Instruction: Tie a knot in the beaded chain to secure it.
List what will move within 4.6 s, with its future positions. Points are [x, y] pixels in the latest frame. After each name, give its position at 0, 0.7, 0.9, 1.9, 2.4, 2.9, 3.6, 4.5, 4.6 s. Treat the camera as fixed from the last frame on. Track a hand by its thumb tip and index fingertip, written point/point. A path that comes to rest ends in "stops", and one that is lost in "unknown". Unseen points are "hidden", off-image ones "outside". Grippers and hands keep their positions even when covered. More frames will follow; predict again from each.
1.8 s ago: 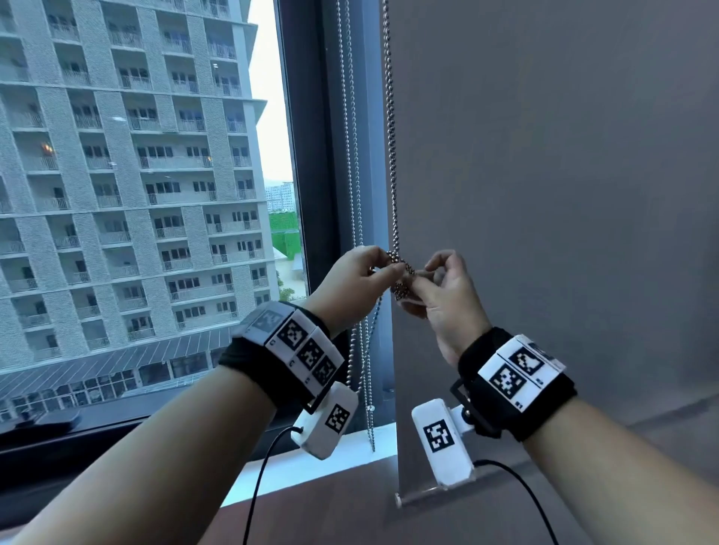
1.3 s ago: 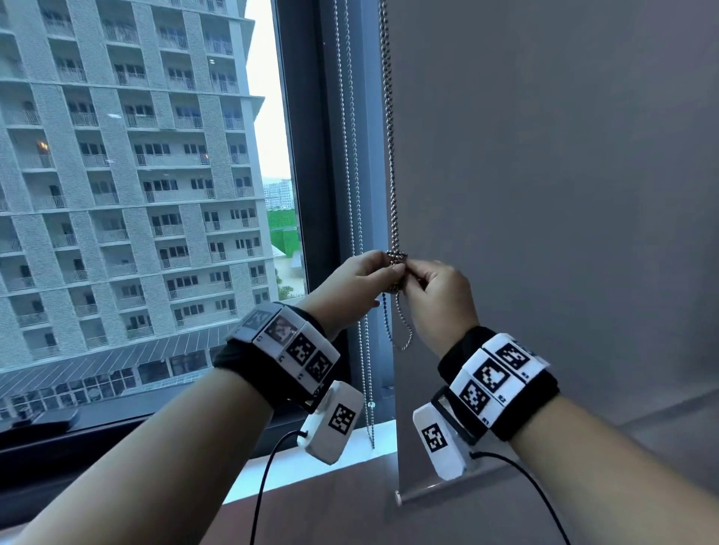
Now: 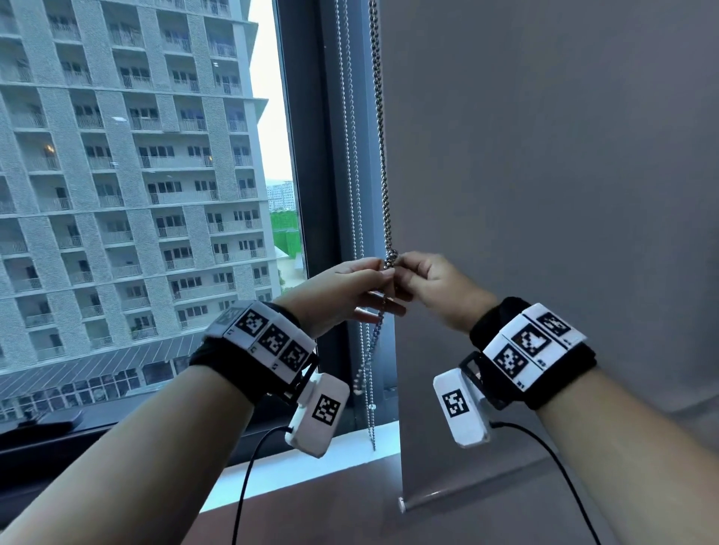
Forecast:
silver beaded blind chain: [389, 249] [394, 251] [384, 252] [373, 268] [403, 251] [387, 229] [399, 224] [398, 232] [400, 232]
left hand: [396, 273]/[402, 283] [381, 265]/[387, 277] [379, 270]/[386, 281] [378, 295]/[390, 313] [367, 294]/[371, 282] [387, 252]/[394, 248] [402, 237]/[407, 252] [397, 258]/[409, 267] [391, 259]/[402, 267]
right hand: [388, 269]/[383, 282] [396, 253]/[396, 284] [429, 242]/[428, 274] [393, 306]/[390, 310] [388, 294]/[395, 294] [408, 229]/[401, 250] [414, 241]/[395, 233] [391, 243]/[396, 256] [394, 238]/[396, 257]

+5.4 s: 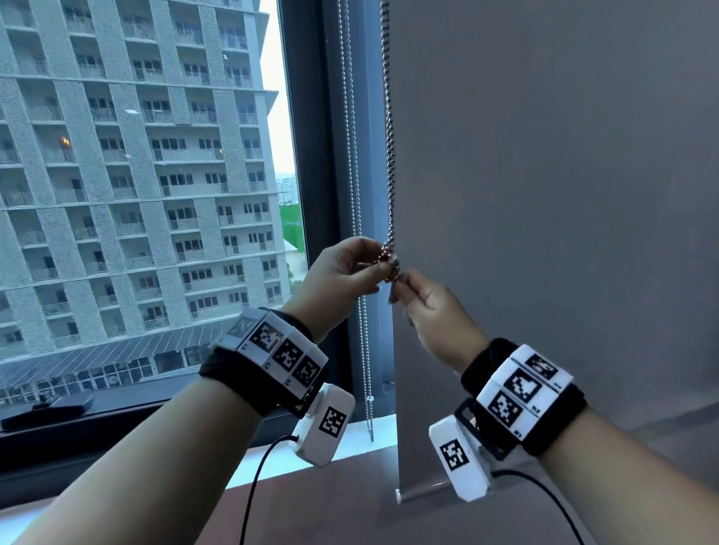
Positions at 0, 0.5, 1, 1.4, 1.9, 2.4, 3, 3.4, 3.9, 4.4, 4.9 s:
silver beaded blind chain: [389, 247] [397, 270] [380, 261] [406, 224] [392, 207] [396, 201] [397, 201] [396, 195] [397, 194] [401, 189] [396, 218]
left hand: [390, 266]/[392, 257] [400, 294]/[401, 276] [375, 285]/[392, 277] [381, 262]/[386, 258] [360, 220]/[384, 231] [396, 208]/[398, 215] [398, 206]/[396, 224] [395, 205]/[400, 220] [402, 207]/[401, 219] [394, 201]/[400, 210] [394, 222]/[386, 225]
right hand: [395, 281]/[392, 301] [396, 307]/[382, 316] [418, 272]/[408, 258] [385, 276]/[375, 248] [404, 203]/[405, 203] [401, 218]/[423, 204] [406, 218]/[416, 214] [397, 210]/[385, 201] [386, 214]/[384, 211] [397, 199]/[388, 198] [401, 238]/[388, 265]

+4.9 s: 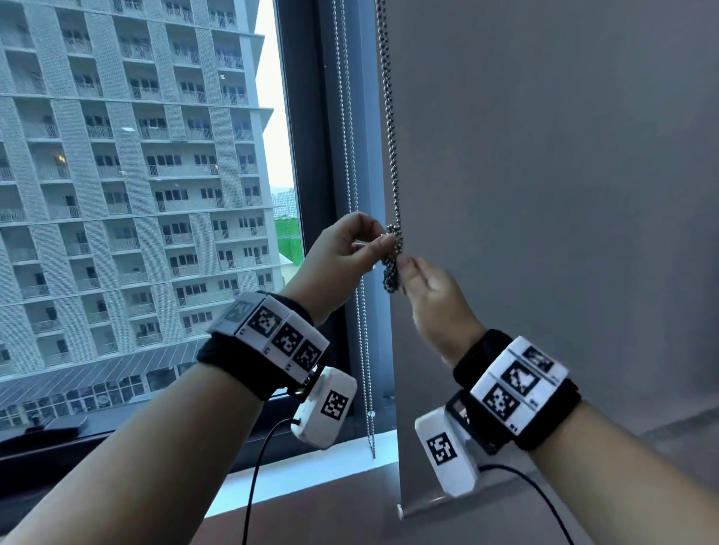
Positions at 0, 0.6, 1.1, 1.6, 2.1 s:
silver beaded blind chain: [394, 234] [397, 256] [390, 246] [383, 233] [393, 256]
left hand: [392, 237]/[385, 241] [424, 264]/[400, 280] [421, 255]/[414, 255] [403, 229]/[394, 271] [401, 244]/[415, 257]
right hand: [399, 254]/[387, 280] [393, 311]/[393, 340] [380, 304]/[374, 332] [381, 310]/[380, 340] [383, 308]/[381, 326]

